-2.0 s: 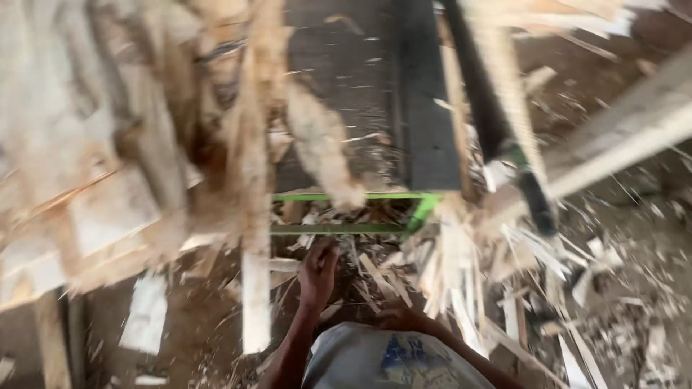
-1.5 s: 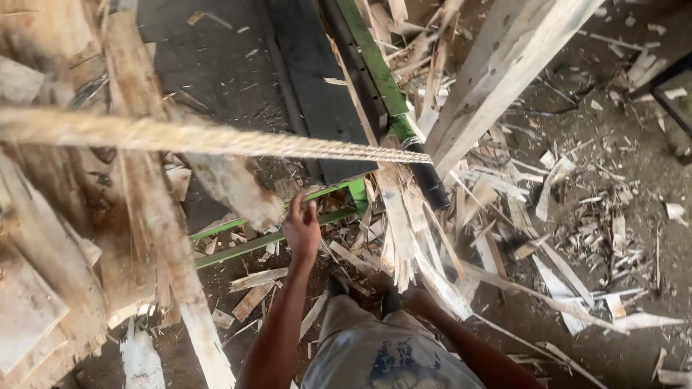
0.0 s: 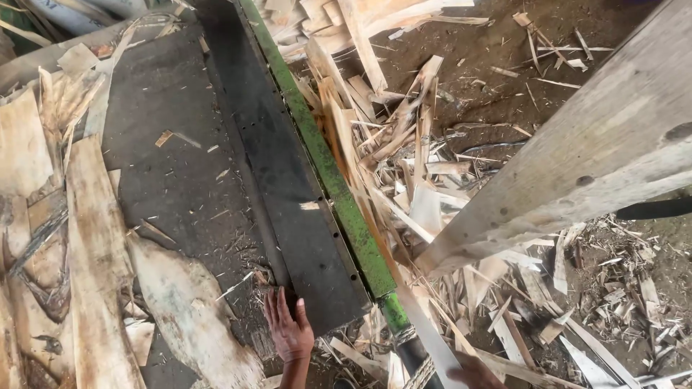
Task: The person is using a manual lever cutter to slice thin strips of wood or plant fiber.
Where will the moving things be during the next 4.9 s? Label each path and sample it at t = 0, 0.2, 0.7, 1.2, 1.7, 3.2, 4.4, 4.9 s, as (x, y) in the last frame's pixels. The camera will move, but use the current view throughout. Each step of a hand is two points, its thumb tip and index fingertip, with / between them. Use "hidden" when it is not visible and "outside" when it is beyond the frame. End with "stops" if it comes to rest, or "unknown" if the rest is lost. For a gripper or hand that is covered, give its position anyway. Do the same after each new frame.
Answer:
broad tan wood veneer strip: (384, 238) (380, 229) (384, 225) (381, 297) (460, 385) (270, 170) (251, 260) (251, 250)
left hand: (300, 299)/(280, 286) (300, 300)/(280, 287) (300, 303)/(281, 289) (297, 296)/(276, 285) (443, 229)/(429, 234) (234, 139)/(233, 135) (236, 229)/(251, 225) (209, 227)/(204, 218)
right hand: (450, 372)/(446, 343) (446, 373)/(445, 345) (419, 310)/(420, 290) (442, 303)/(429, 278) (489, 367)/(467, 333) (554, 366)/(526, 327) outside/(374, 374) (440, 361)/(439, 361)

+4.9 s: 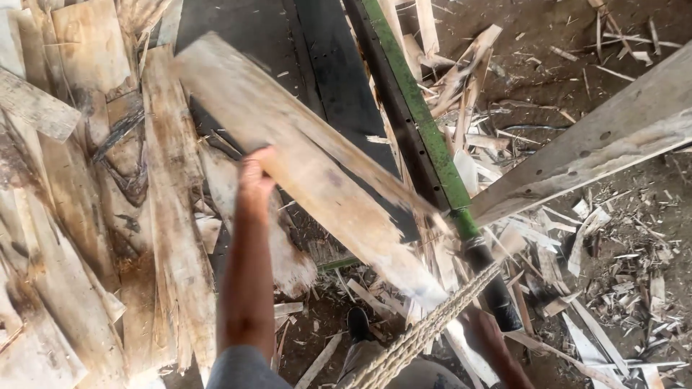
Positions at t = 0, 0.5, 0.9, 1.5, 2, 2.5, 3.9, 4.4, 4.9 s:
green cutter lever with blade and black handle: (416, 108) (416, 108) (416, 108) (398, 115) (400, 91) (385, 121) (408, 66) stops
broad tan wood veneer strip: (314, 173) (174, 206) (215, 232) (242, 216) (236, 210) (233, 231) (311, 247) (190, 320) outside
left hand: (272, 148)/(266, 140) (140, 218)/(134, 209) (230, 235)/(232, 231) (247, 220)/(245, 218) (245, 214)/(246, 215) (248, 215)/(245, 214) (341, 341)/(341, 328) outside outside
right hand: (461, 311)/(458, 312) (453, 255)/(456, 252) (512, 259)/(498, 246) (459, 276)/(454, 241) (471, 261)/(461, 225) (439, 288)/(440, 267) (398, 350)/(383, 333) (340, 371)/(327, 356) outside

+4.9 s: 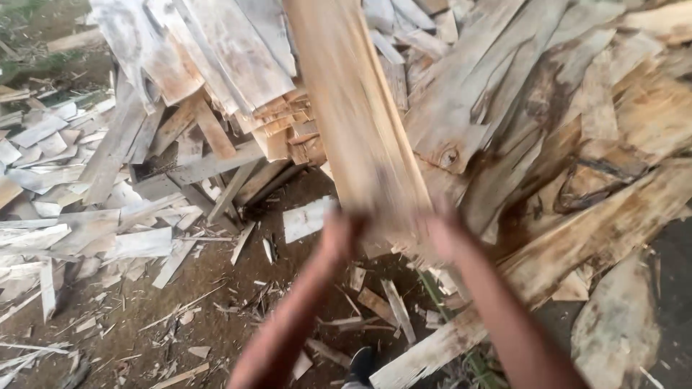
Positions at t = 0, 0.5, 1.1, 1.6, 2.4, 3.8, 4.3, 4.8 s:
long tapered wood veneer strip with dark stains: (562, 249) (562, 249) (562, 249) (562, 330) outside outside outside outside
left hand: (359, 211)/(365, 210) (377, 272)/(377, 266) (414, 358)/(413, 338) outside outside outside outside outside
right hand: (422, 209)/(427, 201) (408, 332)/(406, 320) outside outside outside outside outside outside

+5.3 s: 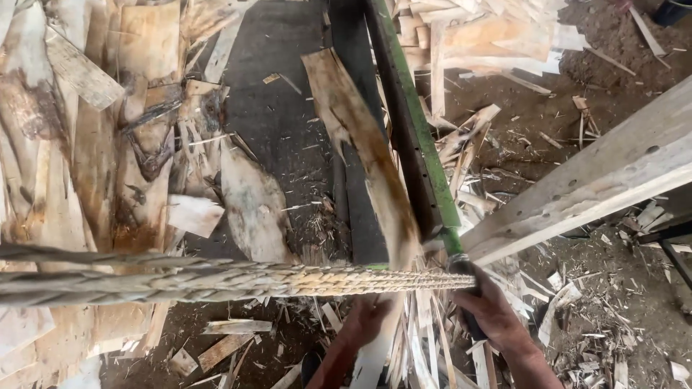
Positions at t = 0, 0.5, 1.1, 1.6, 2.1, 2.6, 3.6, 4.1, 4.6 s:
green cutter lever with blade and black handle: (416, 119) (412, 121) (411, 119) (409, 123) (410, 128) (398, 141) (412, 130) (419, 128) (419, 128)
long tapered wood veneer strip with dark stains: (386, 189) (356, 188) (362, 177) (376, 174) (375, 177) (375, 182) (345, 198) (291, 232) (94, 246)
left hand: (385, 299)/(381, 311) (369, 297)/(354, 278) (377, 257)/(379, 254) (391, 239)/(372, 223) (373, 236)/(360, 216) (378, 236)/(365, 215) (334, 243)/(327, 220) (180, 375)/(199, 348) (159, 380)/(151, 342)
right hand: (451, 293)/(454, 266) (452, 293)/(454, 261) (449, 291)/(453, 259) (437, 295)/(442, 264) (439, 291)/(441, 260) (422, 296)/(431, 274) (462, 292)/(452, 277) (337, 240)/(361, 202) (207, 201)/(217, 182)

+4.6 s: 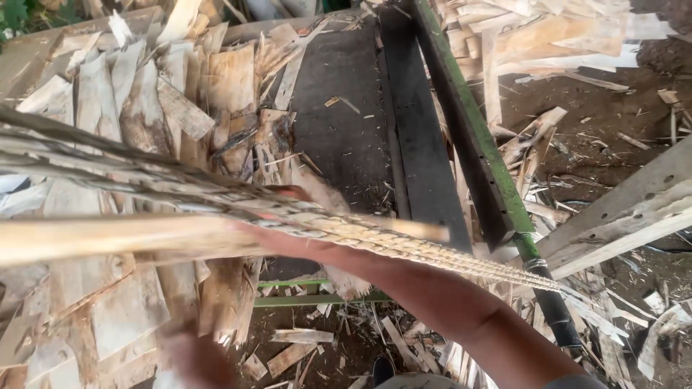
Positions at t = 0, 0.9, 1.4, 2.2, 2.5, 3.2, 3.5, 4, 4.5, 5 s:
green cutter lever with blade and black handle: (476, 130) (476, 130) (461, 134) (461, 137) (439, 146) (449, 133) (453, 133) (465, 129) (462, 131) (456, 125)
long tapered wood veneer strip with dark stains: (205, 236) (400, 178) (417, 177) (415, 159) (411, 158) (405, 173) (403, 178) (409, 192) (391, 204) (386, 192)
right hand: (287, 200)/(294, 185) (425, 282)/(427, 268) (498, 302)/(506, 272) (501, 282)/(506, 264) (470, 308)/(473, 293) (491, 295)/(503, 283) (495, 296)/(506, 283) (501, 290)/(510, 274) (496, 282)/(499, 267) (497, 279)/(503, 279)

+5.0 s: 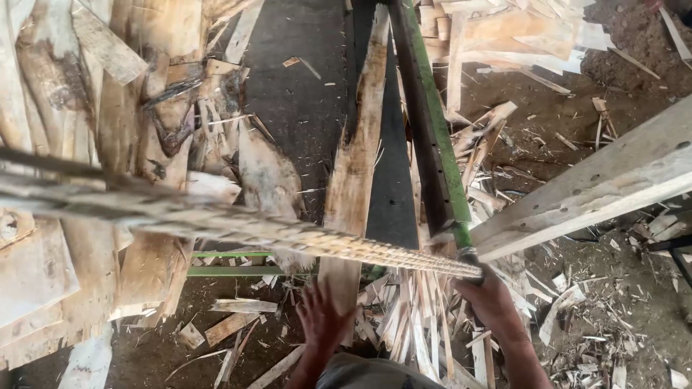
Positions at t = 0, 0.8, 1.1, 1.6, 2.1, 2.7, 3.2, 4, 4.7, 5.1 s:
green cutter lever with blade and black handle: (430, 113) (421, 117) (429, 121) (426, 124) (426, 136) (414, 138) (422, 120) (437, 118) (439, 121) (441, 115)
long tapered wood veneer strip with dark stains: (353, 178) (316, 212) (295, 217) (269, 231) (241, 173) (238, 177) (276, 176) (305, 164) (303, 165) (303, 145)
left hand: (357, 305)/(318, 274) (245, 377)/(249, 353) (236, 363)/(229, 351) (205, 289)/(209, 291) (169, 183)/(169, 176) (183, 186)/(185, 184) (280, 216)/(280, 211) (297, 263)/(276, 247) (263, 273)/(252, 268) (256, 251)/(252, 251)
right hand: (453, 279)/(459, 278) (453, 283)/(459, 270) (454, 285)/(463, 272) (459, 294)/(465, 272) (461, 293)/(463, 273) (434, 293)/(442, 285) (457, 292)/(461, 277) (460, 289)/(464, 275) (466, 284)/(469, 270) (462, 284)/(471, 273)

